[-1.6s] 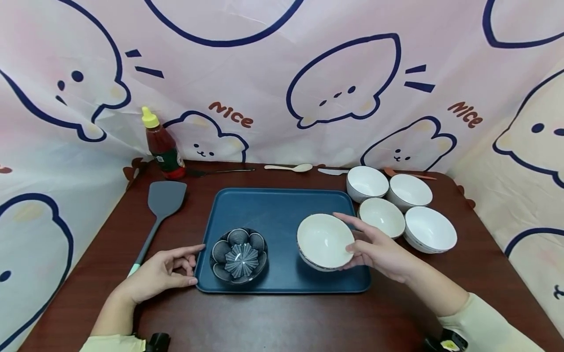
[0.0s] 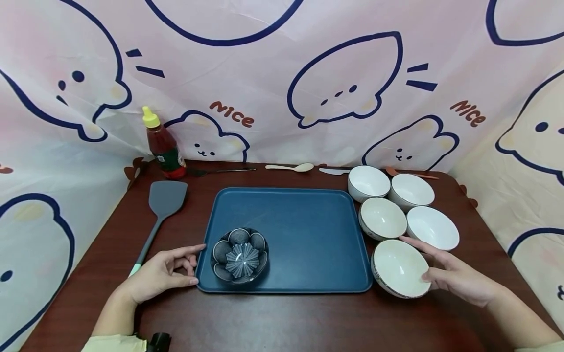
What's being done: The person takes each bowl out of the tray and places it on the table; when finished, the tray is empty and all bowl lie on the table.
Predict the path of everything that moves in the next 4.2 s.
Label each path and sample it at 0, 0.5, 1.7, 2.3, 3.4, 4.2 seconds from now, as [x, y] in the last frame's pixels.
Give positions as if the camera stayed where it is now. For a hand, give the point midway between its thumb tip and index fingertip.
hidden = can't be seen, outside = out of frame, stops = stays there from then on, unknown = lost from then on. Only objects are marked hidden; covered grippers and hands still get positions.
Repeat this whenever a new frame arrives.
right hand: [406, 255] [402, 253] [414, 250] [403, 242] [293, 229] [247, 241]

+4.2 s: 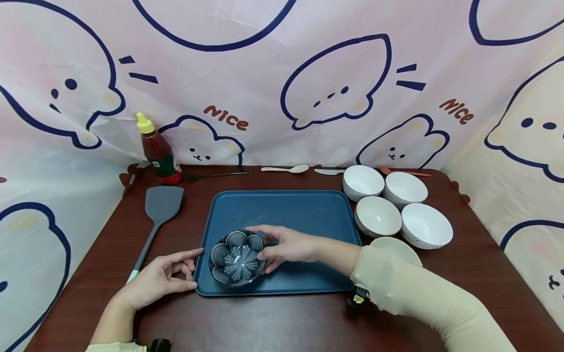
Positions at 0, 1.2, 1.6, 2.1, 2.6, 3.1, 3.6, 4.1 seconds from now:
dark blue flower-patterned bowl: [238, 259] [290, 256] [324, 244] [374, 241] [422, 244] [454, 258] [463, 269] [454, 272]
right hand: [245, 243] [298, 236] [333, 226] [384, 225] [432, 229] [457, 241] [466, 254] [458, 257]

